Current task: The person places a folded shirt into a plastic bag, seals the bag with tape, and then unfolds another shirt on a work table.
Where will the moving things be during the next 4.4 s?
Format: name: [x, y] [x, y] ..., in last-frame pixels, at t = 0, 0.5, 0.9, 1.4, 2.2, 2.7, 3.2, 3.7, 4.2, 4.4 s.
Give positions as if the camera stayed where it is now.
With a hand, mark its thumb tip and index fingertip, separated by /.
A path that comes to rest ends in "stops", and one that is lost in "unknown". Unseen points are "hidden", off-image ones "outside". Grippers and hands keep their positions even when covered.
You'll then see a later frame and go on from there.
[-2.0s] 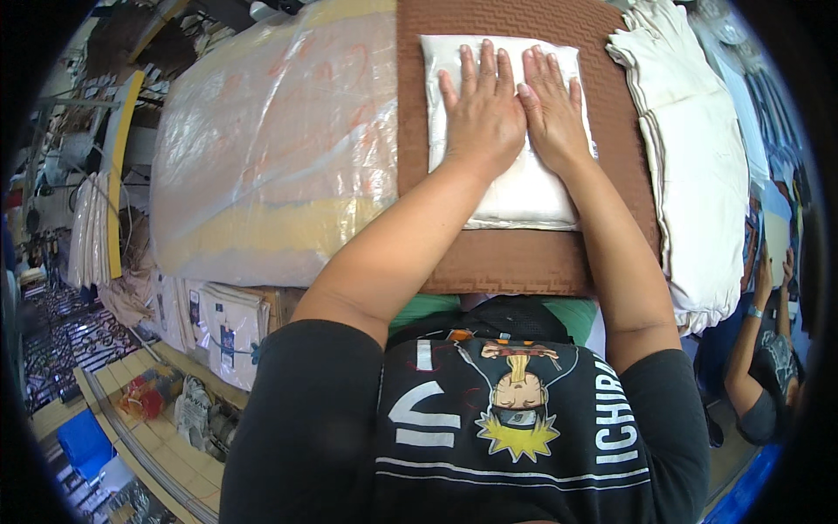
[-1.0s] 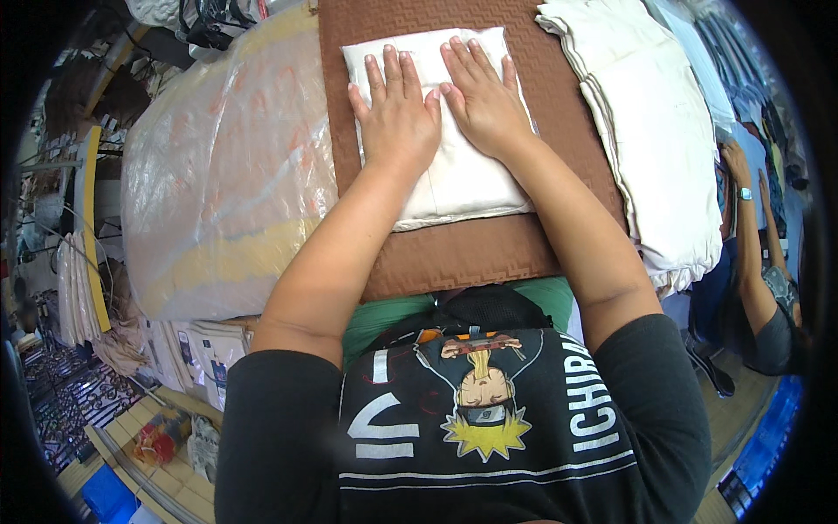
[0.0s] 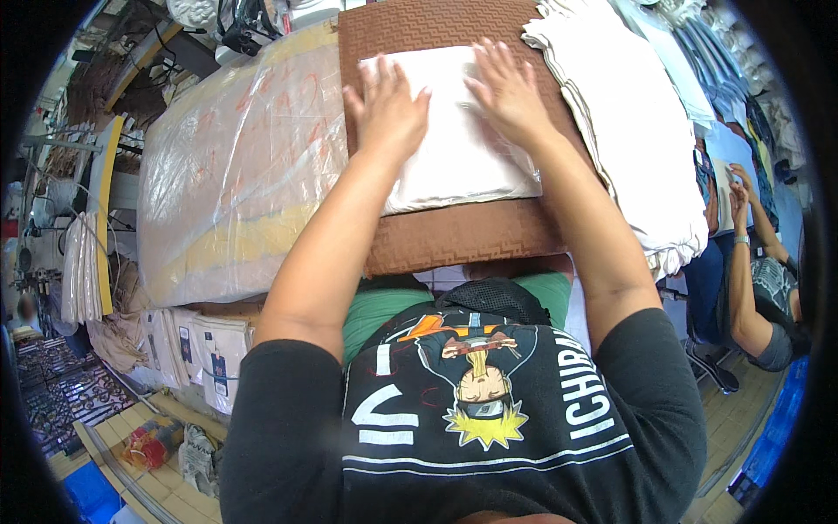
folded white shirt in clear plastic bag: [448, 127] [446, 128] [445, 128] [452, 130] [443, 100] [458, 211] [448, 195] [450, 206] stops

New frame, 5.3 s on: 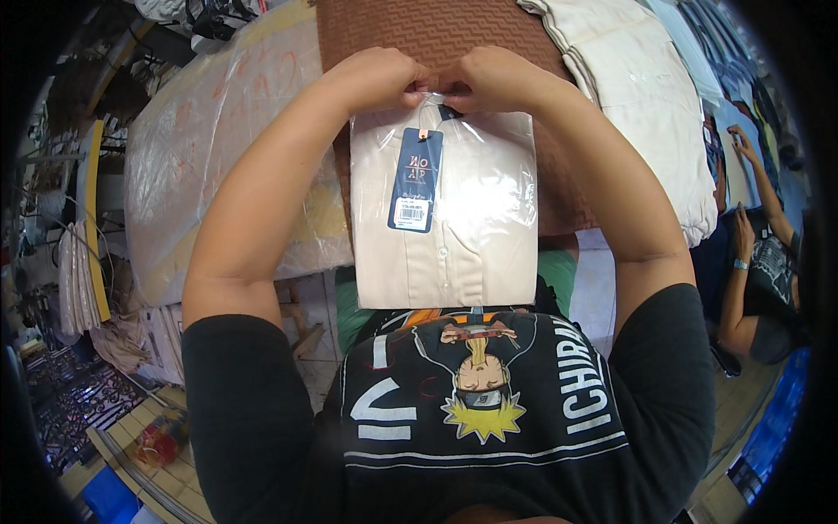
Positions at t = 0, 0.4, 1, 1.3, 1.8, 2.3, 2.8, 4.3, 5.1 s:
folded white shirt in clear plastic bag: [444, 203] [445, 206] [443, 204] [456, 207] [462, 202] [462, 202] [464, 205] [463, 204] [454, 213]
left hand: [412, 97]/[416, 89] [432, 103]/[431, 92] [419, 104]/[416, 98] [426, 106]/[423, 101] [420, 105]/[417, 98] [415, 104]/[411, 97] [416, 104]/[417, 96] [414, 210]/[410, 203] [420, 242]/[407, 228]
right hand: [458, 99]/[454, 92] [458, 96]/[458, 91] [421, 180]/[410, 172] [423, 185]/[417, 181] [445, 131]/[439, 128] [432, 133]/[426, 132] [432, 138]/[428, 138] [541, 201]/[527, 184] [528, 235]/[531, 201]

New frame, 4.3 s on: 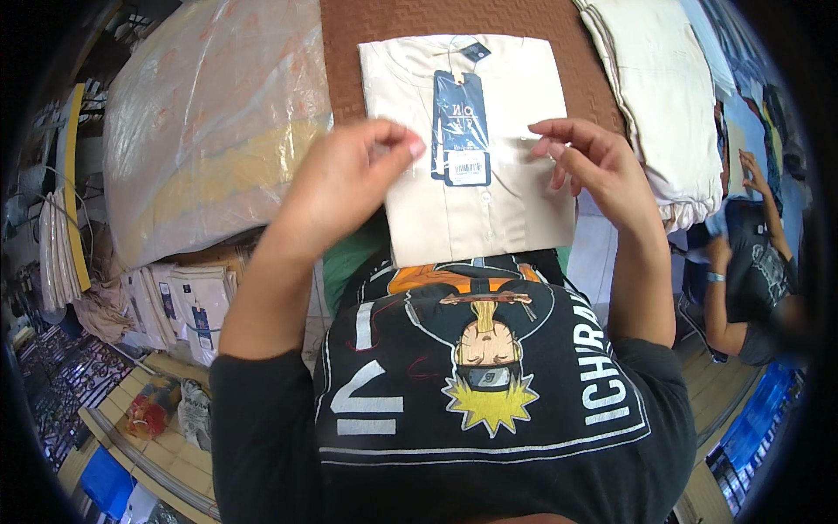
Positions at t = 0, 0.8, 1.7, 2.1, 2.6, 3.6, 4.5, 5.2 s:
folded white shirt in clear plastic bag: [469, 144] [458, 155] [456, 152] [451, 152] stops
left hand: [414, 147]/[408, 141] [420, 183]/[403, 170] [405, 153]/[402, 144] [417, 53]/[418, 40] [414, 55]/[416, 43] [421, 55]/[420, 48] [421, 51]/[425, 41] [429, 46]/[425, 40]
right hand: [555, 147]/[539, 129] [536, 185]/[540, 149] [535, 184]/[536, 152] [500, 103]/[491, 95] [465, 88]/[457, 86] [463, 55]/[458, 45] [453, 58]/[458, 47] [489, 36]/[488, 30]

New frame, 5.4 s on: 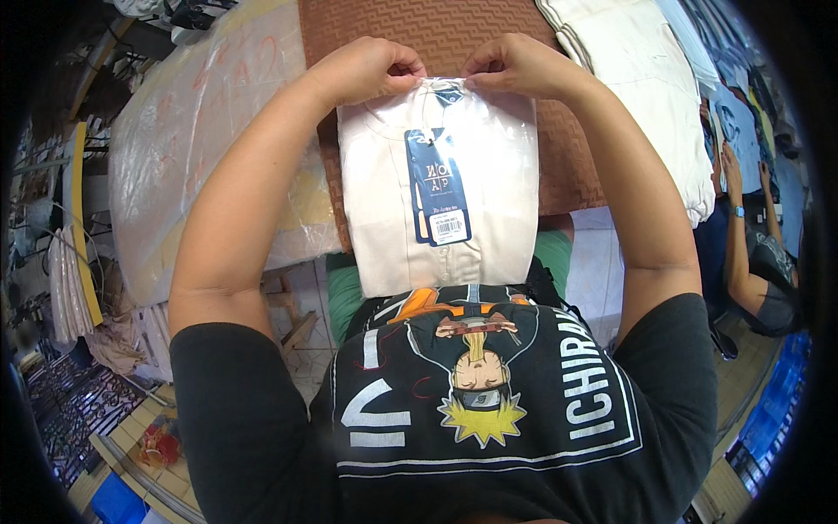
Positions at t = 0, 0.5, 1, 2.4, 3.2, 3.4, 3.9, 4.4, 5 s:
folded white shirt in clear plastic bag: [440, 185] [441, 186] [442, 190] [408, 126] [366, 120] [356, 116] [334, 114] [328, 115] [332, 107]
left hand: [416, 86]/[414, 79] [423, 82]/[416, 75] [419, 89]/[417, 83] [428, 68]/[409, 23] [426, 190]/[432, 133] [404, 191]/[394, 159] [380, 187]/[372, 168] [376, 190]/[368, 170] [374, 154]/[361, 132]
right hand: [474, 81]/[473, 75] [458, 88]/[453, 76] [448, 92]/[442, 84] [482, 254]/[464, 251] [482, 149]/[472, 139] [450, 158]/[447, 147] [413, 158]/[408, 142] [438, 136]/[435, 123] [445, 146]/[441, 134]

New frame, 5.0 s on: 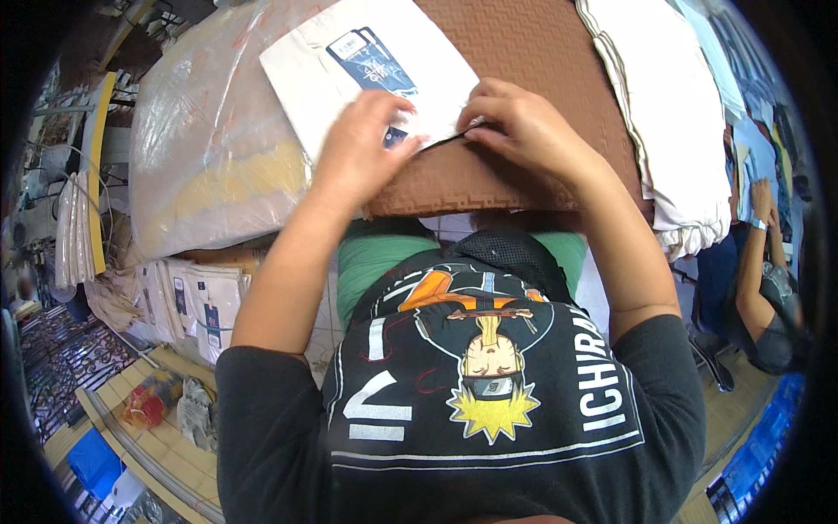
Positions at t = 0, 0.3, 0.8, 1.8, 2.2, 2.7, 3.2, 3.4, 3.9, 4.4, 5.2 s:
folded white shirt in clear plastic bag: [371, 76] [378, 88] [436, 89] [473, 121] [481, 130] [483, 132] [478, 119] [478, 121] [476, 121] [478, 120] [485, 111]
left hand: [406, 127]/[396, 105] [310, 41]/[289, 28] [386, 174]/[373, 179] [480, 78]/[454, 38] [442, 31]/[444, 22] [443, 30]/[442, 22] [468, 74]/[446, 36] [474, 80]/[444, 36] [475, 83]/[442, 38] [470, 81]/[437, 38] [506, 190]/[506, 133]
right hand: [477, 128]/[475, 116] [490, 122]/[504, 133] [552, 46]/[551, 40] [481, 65]/[489, 37] [477, 32]/[474, 24] [471, 30]/[462, 21] [500, 64]/[502, 32] [494, 77]/[507, 40] unknown

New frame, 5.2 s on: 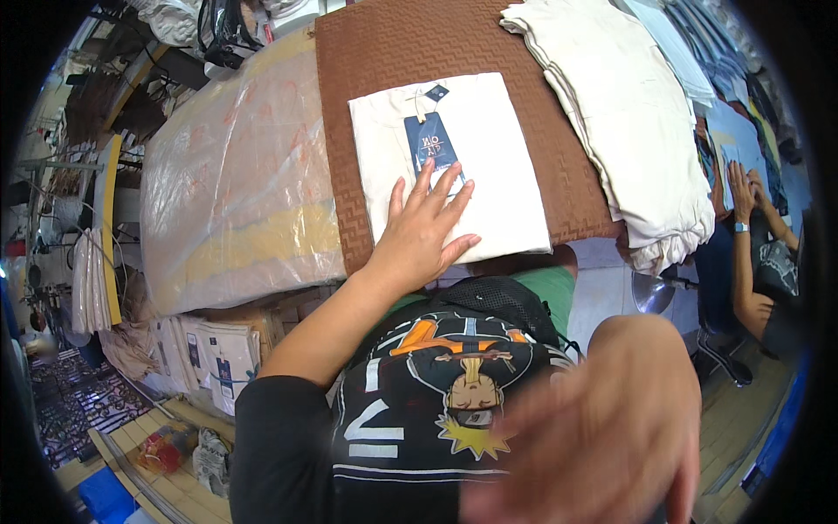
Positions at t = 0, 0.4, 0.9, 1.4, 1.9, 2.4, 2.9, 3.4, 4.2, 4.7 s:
folded white shirt in clear plastic bag: [448, 168] [450, 169] [456, 181] [456, 186] [457, 185] [454, 185] [455, 185] [457, 181] [499, 158] [487, 171]
left hand: [475, 239]/[470, 185] [447, 179]/[447, 145] [414, 93]/[415, 83] [412, 94]/[411, 84] [414, 92]/[411, 84] [419, 88]/[418, 85] [421, 88]/[417, 84] [425, 91]/[430, 84] [475, 86]/[468, 70] [473, 116]/[434, 77]
right hand: [623, 475]/[543, 434] [658, 500]/[588, 518] [442, 85]/[435, 80] [446, 92]/[435, 85] [435, 88]/[430, 82] [447, 88]/[438, 80] [447, 84]/[439, 78] [447, 85]/[433, 78] [468, 67]/[459, 58] [476, 101]/[467, 73]

